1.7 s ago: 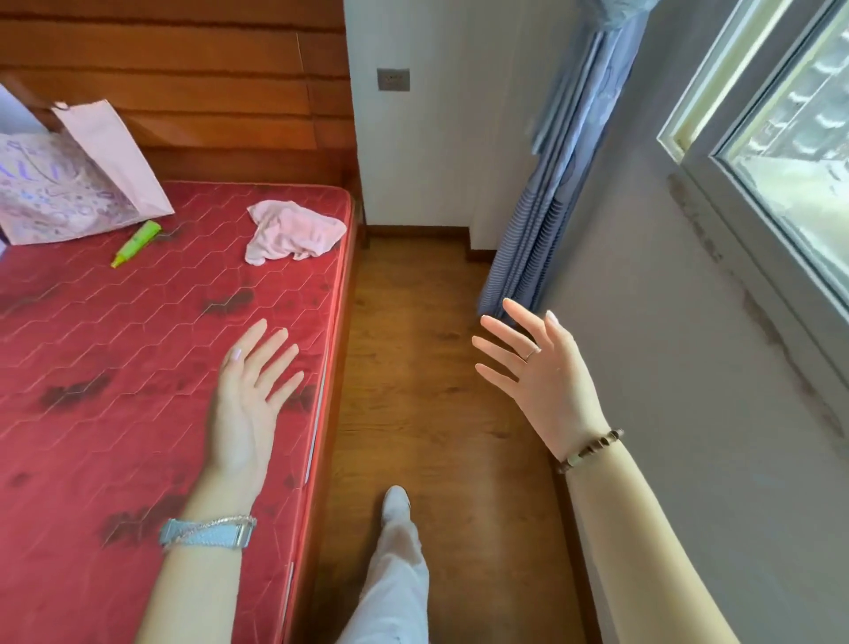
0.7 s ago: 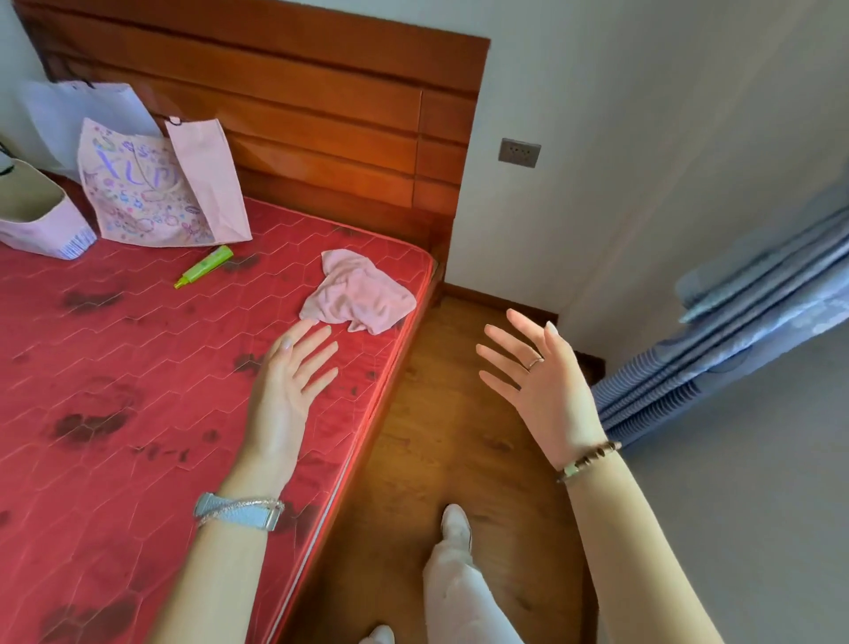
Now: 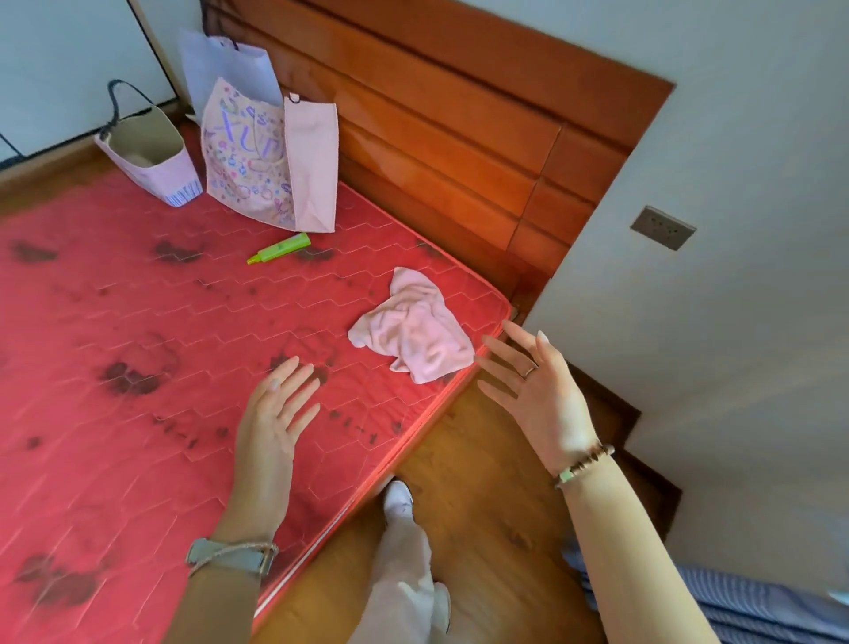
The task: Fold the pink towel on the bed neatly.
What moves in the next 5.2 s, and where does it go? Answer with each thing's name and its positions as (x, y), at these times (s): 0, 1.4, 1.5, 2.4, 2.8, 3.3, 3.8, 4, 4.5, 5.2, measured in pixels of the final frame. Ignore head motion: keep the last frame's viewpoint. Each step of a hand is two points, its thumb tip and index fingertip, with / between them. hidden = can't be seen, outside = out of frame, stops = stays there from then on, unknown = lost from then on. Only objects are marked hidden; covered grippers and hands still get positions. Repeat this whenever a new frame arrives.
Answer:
pink towel: (414, 328) (414, 328) (414, 328) (406, 330) (392, 331) (362, 340) (379, 339) (375, 339) (364, 356) (259, 275)
left hand: (273, 382)/(298, 358) (371, 362)/(369, 356) (380, 370)/(378, 368) (369, 367)/(373, 364) (333, 367)/(339, 361) (293, 392)/(300, 388) (336, 402)/(338, 406) (322, 415)/(325, 418) (287, 415)/(290, 416) (85, 287)/(96, 287)
right hand: (533, 332)/(496, 325) (417, 326)/(416, 314) (416, 336)/(415, 324) (406, 343)/(409, 342) (348, 345)/(347, 354) (326, 367)/(323, 369) (342, 356)/(334, 345) (329, 357)/(314, 344) (318, 341)/(326, 339) (248, 166)/(268, 185)

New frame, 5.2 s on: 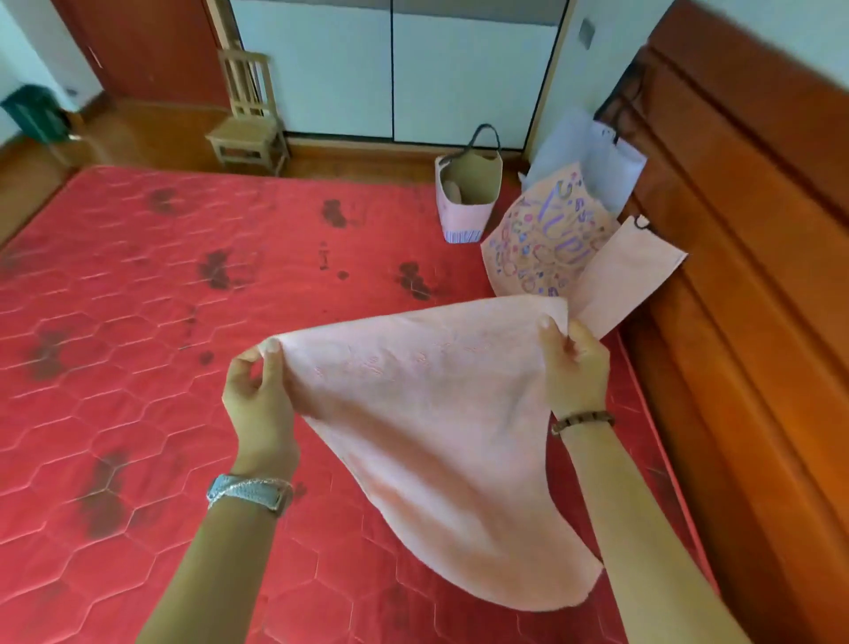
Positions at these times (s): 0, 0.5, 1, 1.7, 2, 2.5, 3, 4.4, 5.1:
pink towel: (444, 425) (340, 217) (344, 470) (358, 474) (363, 466) (365, 471) (362, 531) (363, 519) (361, 518)
left hand: (269, 341)/(275, 350) (62, 71)/(81, 86) (204, 478)/(208, 489) (271, 482)/(271, 487) (291, 485)/(290, 480) (294, 547)/(296, 552) (282, 628)/(279, 626) (285, 444)/(284, 438) (285, 540)/(276, 537)
right hand: (540, 319)/(545, 355) (560, 147)/(564, 201) (453, 449)/(469, 483) (438, 463)/(445, 482) (435, 467)/(437, 469) (447, 527)/(446, 526) (452, 605)/(454, 598) (436, 426)/(431, 410) (436, 510)/(444, 505)

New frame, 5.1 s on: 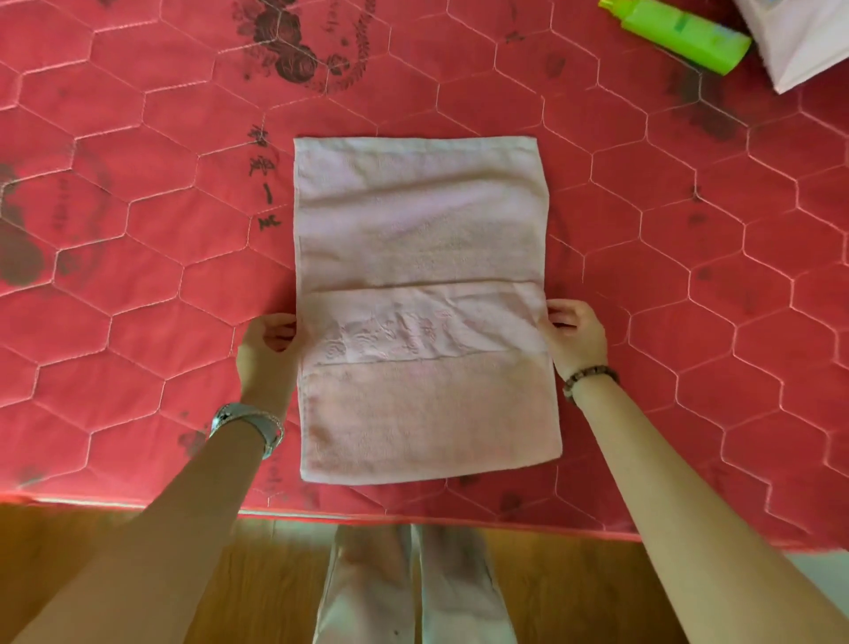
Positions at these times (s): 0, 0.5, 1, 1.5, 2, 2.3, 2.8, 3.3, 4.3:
pink towel: (424, 308) (425, 308) (425, 311) (425, 310) (425, 318) (426, 319) (424, 322) (424, 325) (426, 281)
left hand: (308, 325)/(294, 320) (303, 404)/(295, 400) (308, 422)/(298, 413) (296, 426)/(300, 433) (317, 470)/(307, 476) (312, 489)/(309, 487) (311, 492)/(302, 496) (309, 505)/(289, 493) (296, 342)/(299, 345)
right hand: (536, 308)/(546, 303) (545, 390)/(542, 391) (543, 392)/(538, 394) (555, 393)/(547, 393) (557, 433)/(550, 435) (553, 446)/(549, 448) (542, 458)/(548, 459) (549, 474)/(556, 469) (577, 330)/(571, 326)

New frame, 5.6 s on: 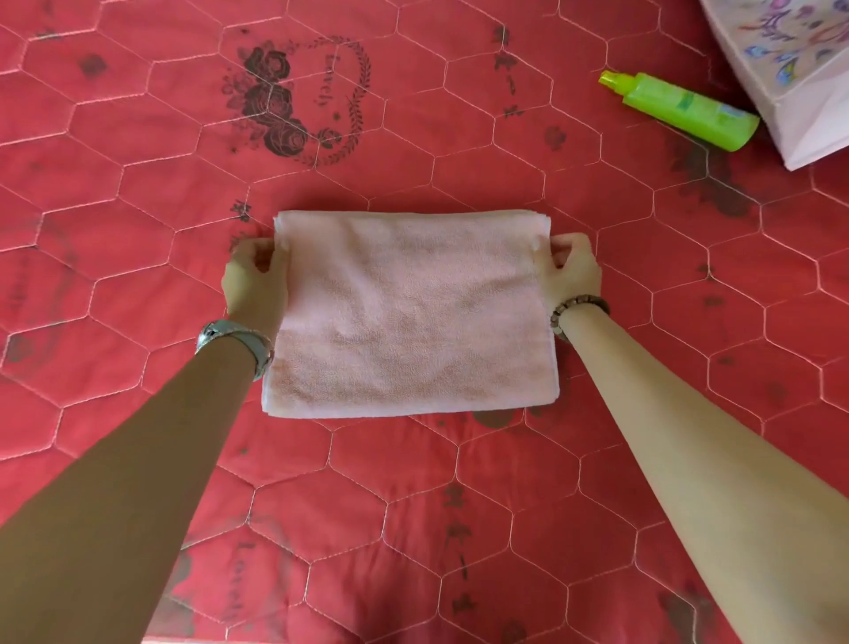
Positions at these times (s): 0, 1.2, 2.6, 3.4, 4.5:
pink towel: (413, 313) (368, 427) (318, 426) (316, 418) (316, 405)
left hand: (283, 238)/(283, 247) (278, 470)/(273, 466) (211, 604)/(239, 558) (244, 568)/(244, 554) (233, 517)/(251, 499)
right hand: (541, 235)/(549, 244) (481, 484)/(519, 463) (479, 536)/(422, 516) (435, 504)/(441, 497) (437, 458)/(411, 455)

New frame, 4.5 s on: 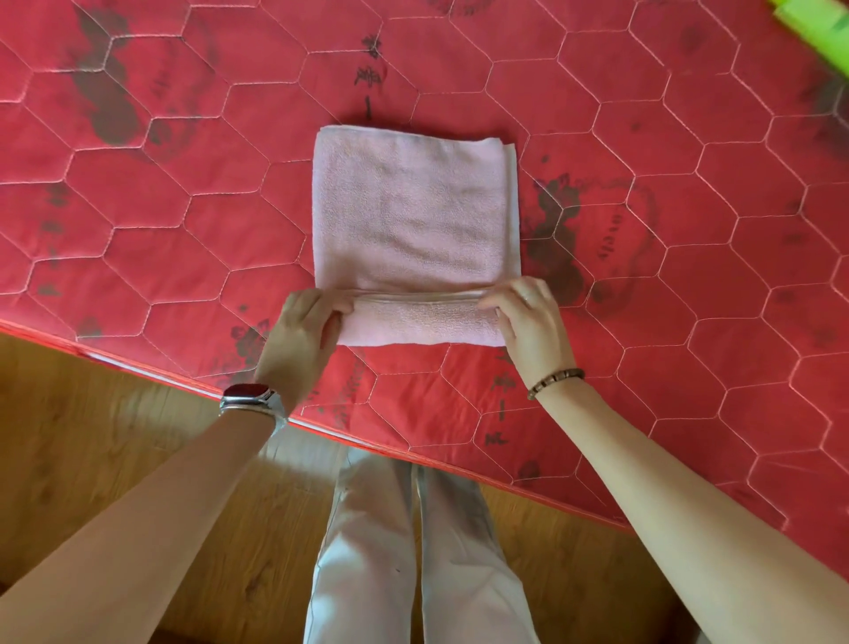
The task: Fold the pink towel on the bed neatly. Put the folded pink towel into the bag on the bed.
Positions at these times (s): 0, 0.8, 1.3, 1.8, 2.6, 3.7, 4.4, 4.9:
pink towel: (415, 239) (413, 248) (414, 272) (416, 267) (426, 223) (179, 168) hidden hidden
left hand: (329, 317)/(344, 308) (328, 318)/(324, 295) (312, 299)/(314, 293) (324, 328)/(333, 284) (331, 186)/(326, 216) outside unknown
right hand: (507, 312)/(487, 302) (497, 312)/(497, 281) (506, 303)/(507, 291) (497, 340)/(493, 296) (499, 201)/(506, 224) outside/(463, 37) unknown

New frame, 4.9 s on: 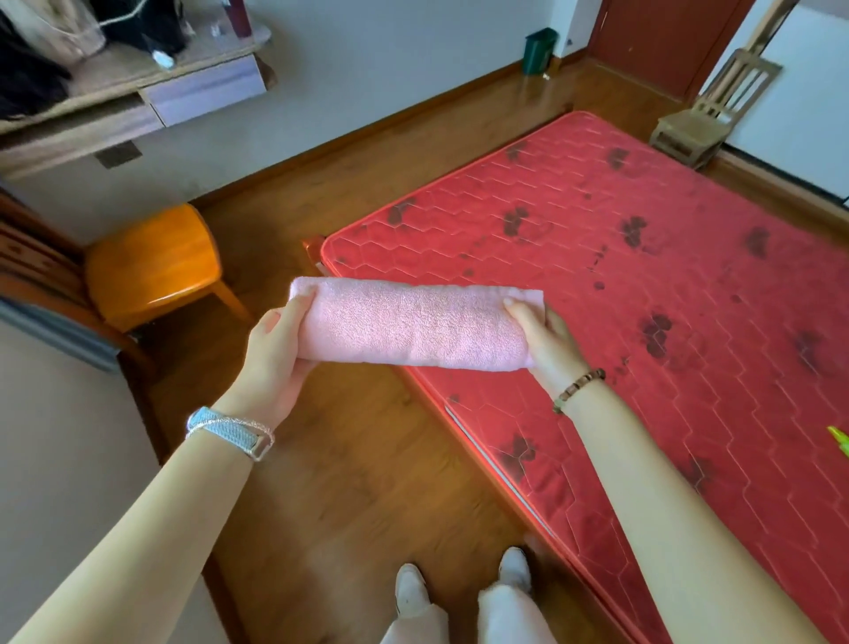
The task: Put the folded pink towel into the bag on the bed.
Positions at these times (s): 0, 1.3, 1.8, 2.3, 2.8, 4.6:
pink towel: (417, 325) (278, 135) (205, 78) (193, 52) (207, 14) outside
left hand: (307, 286)/(315, 303) (174, 122)/(185, 141) (113, 61)/(128, 79) (115, 35)/(128, 52) outside/(148, 4) outside
right hand: (499, 296)/(492, 298) (328, 96)/(317, 101) (251, 44)/(251, 54) (239, 25)/(234, 27) outside/(253, 14) outside

